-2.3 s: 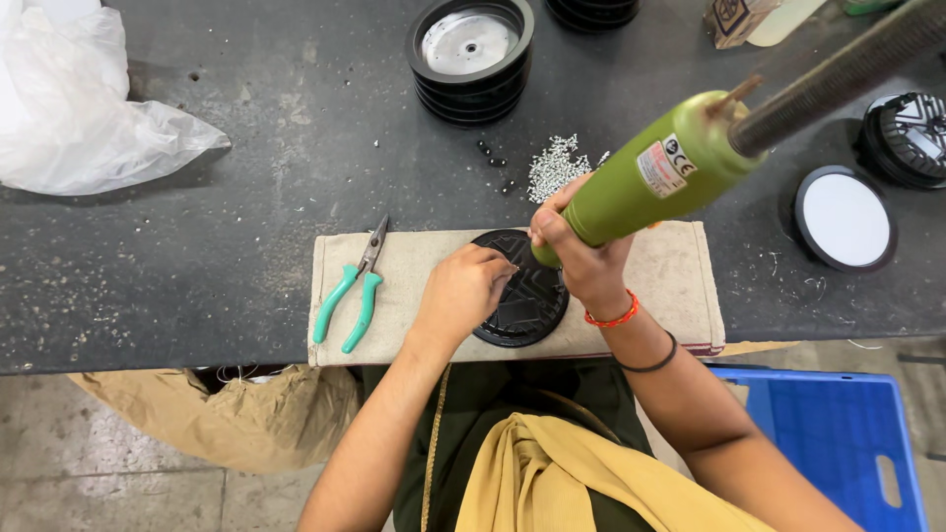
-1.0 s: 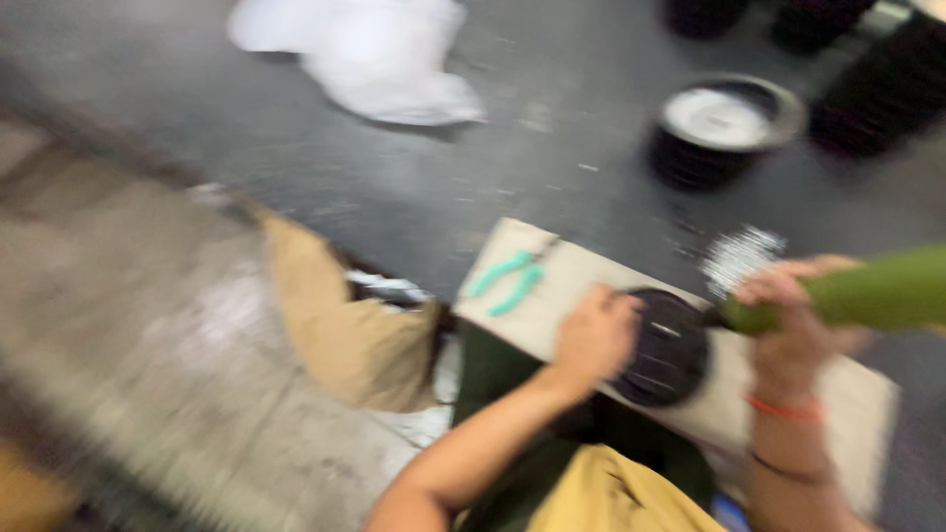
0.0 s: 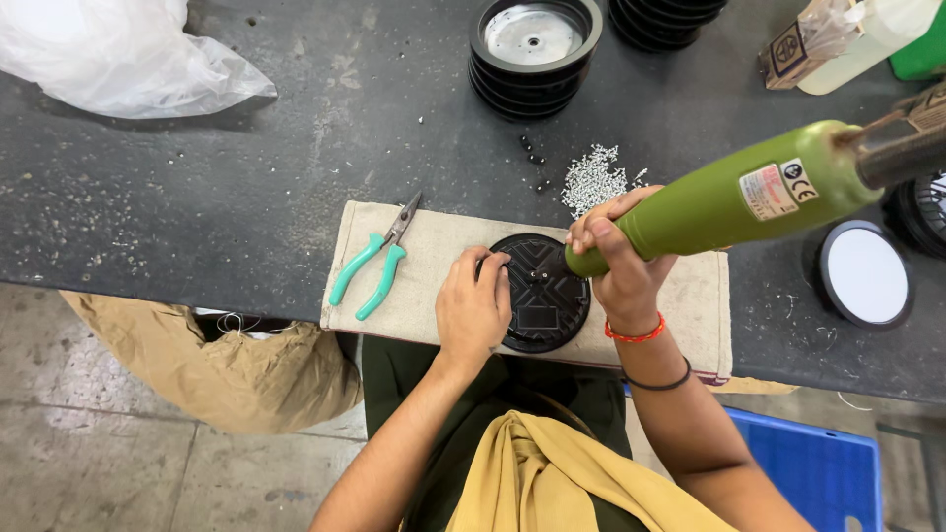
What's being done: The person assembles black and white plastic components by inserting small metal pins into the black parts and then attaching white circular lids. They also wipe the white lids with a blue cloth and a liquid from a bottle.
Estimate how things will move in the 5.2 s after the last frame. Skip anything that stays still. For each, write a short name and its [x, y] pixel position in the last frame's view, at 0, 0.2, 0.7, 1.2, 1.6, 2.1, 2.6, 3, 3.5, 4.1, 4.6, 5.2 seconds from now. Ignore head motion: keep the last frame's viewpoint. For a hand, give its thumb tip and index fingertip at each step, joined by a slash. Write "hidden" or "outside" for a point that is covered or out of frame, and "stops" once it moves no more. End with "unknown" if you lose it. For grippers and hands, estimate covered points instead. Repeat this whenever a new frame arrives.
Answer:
green electric screwdriver: [717, 204] [725, 216] [733, 222] [865, 180] [714, 43] stops
black round plastic housing: [534, 293] [541, 299] [552, 314] [533, 325] [532, 286] [499, 262] stops
white circular lid: hidden hidden hidden hidden hidden hidden [78, 3] [78, 3] [78, 3] [82, 42] [222, 156] [387, 355]
plastic bag of white lids: [126, 56] [126, 56] [126, 56] [126, 56] [126, 56] [126, 56] [126, 56] [83, 12] [48, 72] [67, 76] [102, 137] [89, 137]
left hand: [505, 273]/[504, 258] [510, 279]/[509, 264] [521, 292]/[520, 276] [532, 390]/[521, 330] [491, 270]/[484, 239] [451, 213]/[449, 196] [329, 126]/[275, 79] [238, 93]/[231, 82] [1, 195]/outside [99, 111]/[19, 64] [47, 98]/[10, 79] [298, 340]/[337, 304]
right hand: [600, 221]/[621, 211] [607, 231]/[626, 223] [594, 247]/[616, 231] [660, 232]/[673, 203] [709, 250]/[674, 232] [600, 261]/[600, 259] [599, 261]/[602, 261] [604, 273]/[609, 272] [401, 245]/[411, 235] [82, 15]/outside [255, 139]/[263, 142] [445, 323]/[452, 325]

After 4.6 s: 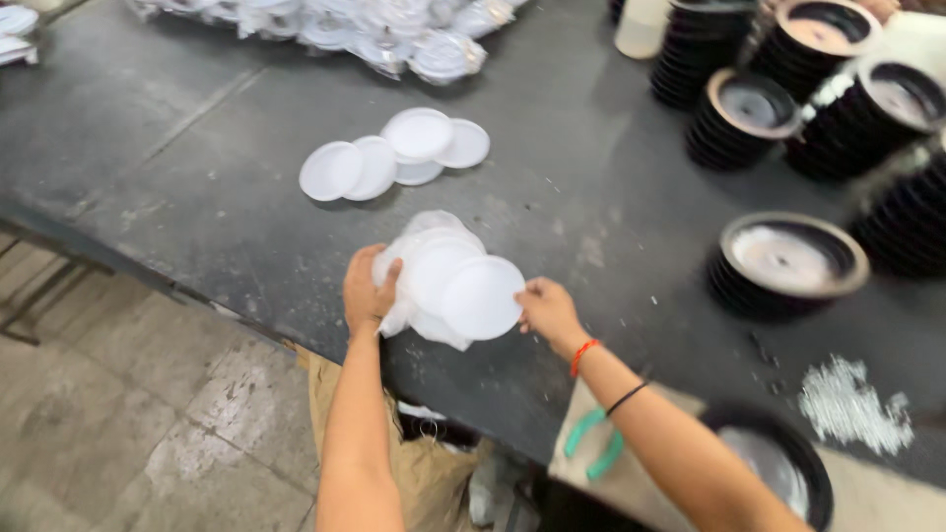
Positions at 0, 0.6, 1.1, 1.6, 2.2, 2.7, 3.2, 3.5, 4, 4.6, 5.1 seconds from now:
black round plastic housing: [761, 470] [761, 470] [761, 470] [761, 470] [761, 470] [723, 452] [821, 519] outside [797, 527] [797, 522] [807, 531]
white circular lid: [482, 297] outside outside outside outside [795, 498] outside outside outside outside outside
left hand: [402, 250]/[384, 234] [565, 497]/[593, 467] outside/[736, 531] outside outside [685, 428]/[655, 396] outside/[816, 498] outside/[828, 524] outside/[798, 508] outside/[787, 502] outside/[794, 509]
right hand: [510, 289]/[511, 290] [732, 531]/outside outside outside outside [845, 530]/[845, 508] outside/[862, 526] outside outside/[871, 528] outside outside

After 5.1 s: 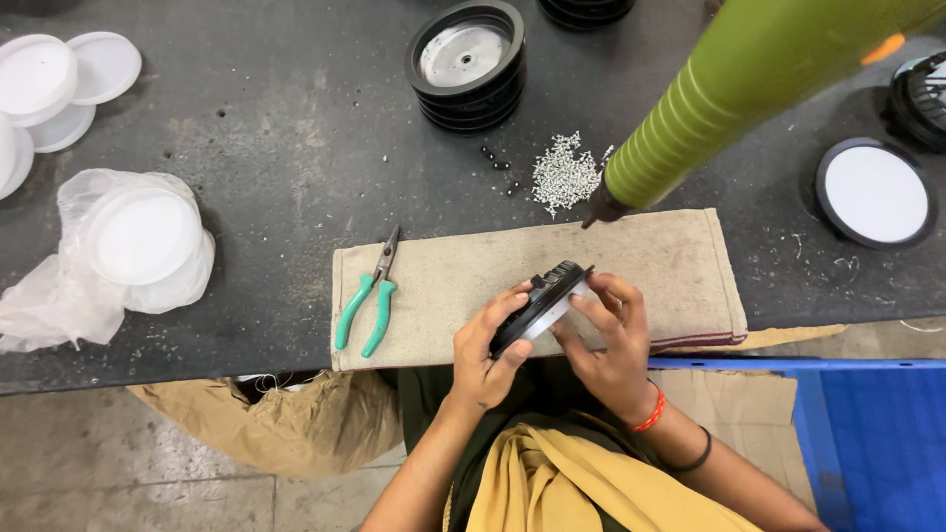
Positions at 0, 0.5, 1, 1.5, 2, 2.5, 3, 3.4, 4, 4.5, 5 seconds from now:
black round plastic housing: [541, 306] [543, 310] [550, 343] [549, 344] [554, 322] [558, 338] [558, 342] [549, 341] [535, 340] [533, 338] [528, 334]
left hand: [529, 341]/[521, 294] [548, 345]/[529, 298] [561, 374]/[549, 321] [560, 372]/[548, 321] [550, 343]/[537, 298] [556, 363]/[542, 316] [562, 372]/[547, 324] [542, 368]/[530, 322] [528, 361]/[514, 316] [525, 362]/[512, 315] [526, 349]/[516, 305]
right hand: [554, 323]/[573, 296] [553, 320]/[581, 296] [564, 350]/[558, 315] [561, 352]/[556, 317] [613, 241]/[602, 231] [601, 204]/[611, 179] [607, 210]/[613, 201] [604, 213]/[606, 212] [593, 209]/[590, 206] [578, 226]/[575, 212] [554, 319]/[551, 307]

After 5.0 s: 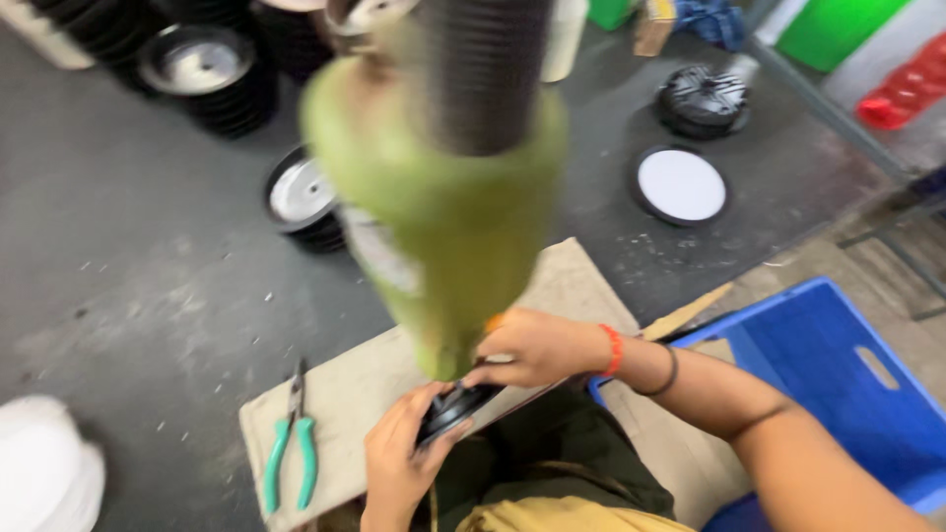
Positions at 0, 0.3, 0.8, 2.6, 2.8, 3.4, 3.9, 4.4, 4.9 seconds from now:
green electric screwdriver: [436, 222] [436, 222] [436, 222] [436, 222] [436, 222] [455, 180] [549, 238] [556, 245] [525, 218]
black round plastic housing: [455, 409] [471, 405] [437, 428] hidden [457, 390] [469, 381] stops
right hand: [473, 385]/[467, 374] [491, 391]/[480, 384] [470, 410]/[457, 417] [450, 398]/[437, 386] [472, 273]/[495, 208] [420, 273]/[426, 252] [483, 330]/[490, 290] [482, 338]/[489, 299] [469, 333]/[479, 296]

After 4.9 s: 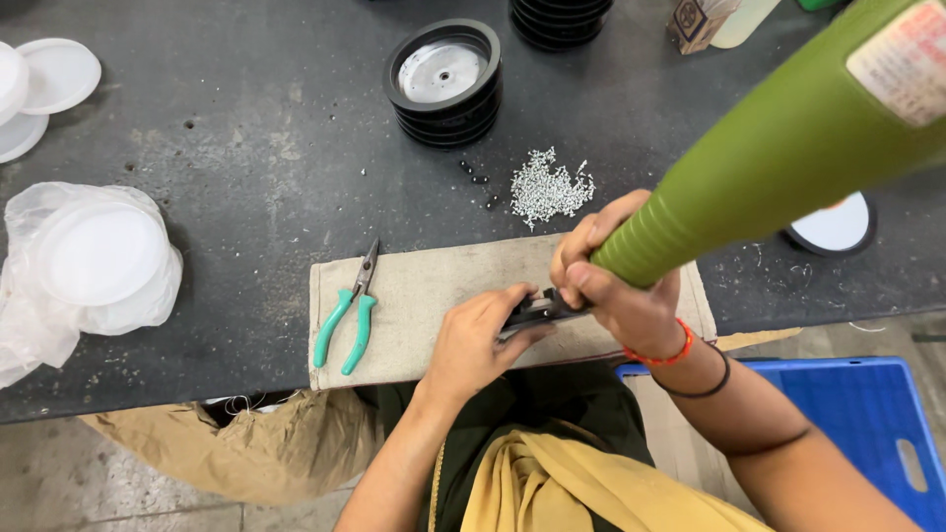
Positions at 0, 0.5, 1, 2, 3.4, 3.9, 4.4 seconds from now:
green electric screwdriver: [769, 148] [743, 104] [682, 59] [682, 59] [682, 59] [682, 59] [726, 109]
black round plastic housing: [541, 312] [508, 311] [504, 313] [524, 335] [516, 339] [519, 335] [527, 333]
left hand: [545, 331]/[528, 285] [498, 310]/[477, 279] [472, 322]/[451, 285] [528, 359]/[507, 322] [523, 351]/[510, 311] stops
right hand: [574, 268]/[601, 233] [583, 262]/[585, 203] [526, 333]/[526, 298] [580, 273]/[568, 257] [548, 341]/[543, 336] [540, 334]/[540, 329] [592, 209]/[614, 167]

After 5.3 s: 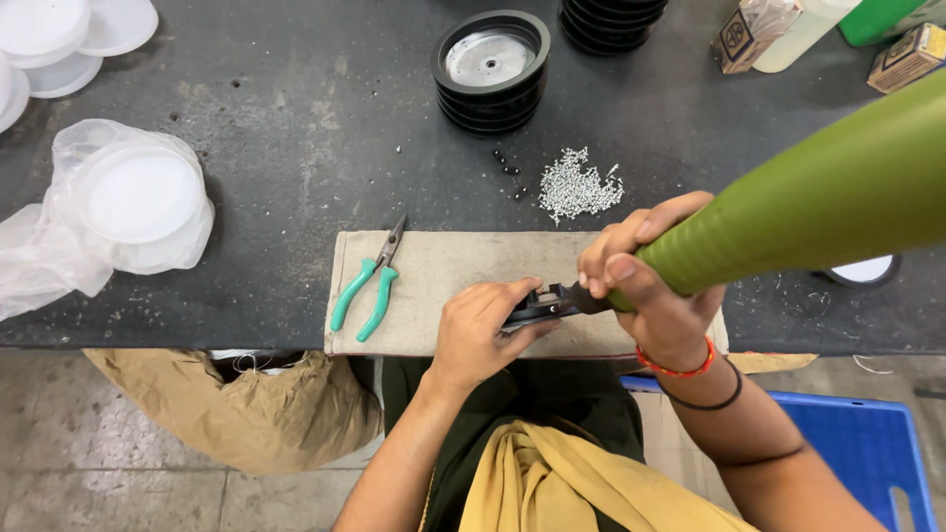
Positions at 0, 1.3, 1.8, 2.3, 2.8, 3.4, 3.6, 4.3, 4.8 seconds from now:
green electric screwdriver: [806, 199] outside stops
black round plastic housing: [544, 307] [627, 326] [839, 246] [850, 240] [849, 244] [849, 244] [849, 244] [849, 244] hidden
left hand: [550, 327]/[535, 279] [559, 354]/[549, 313] [487, 394]/[476, 373] [477, 366]/[448, 333] [411, 342]/[398, 338] [463, 383]/[448, 359] [487, 348]/[461, 318] [492, 480]/[487, 431] [504, 462]/[500, 429]
right hand: [619, 261]/[648, 237] [645, 347]/[652, 310] [790, 275]/[834, 250] [788, 252]/[841, 215] [681, 283]/[712, 262] [642, 293]/[656, 278] [642, 293]/[657, 279] [650, 292]/[667, 284] [640, 373]/[624, 378]

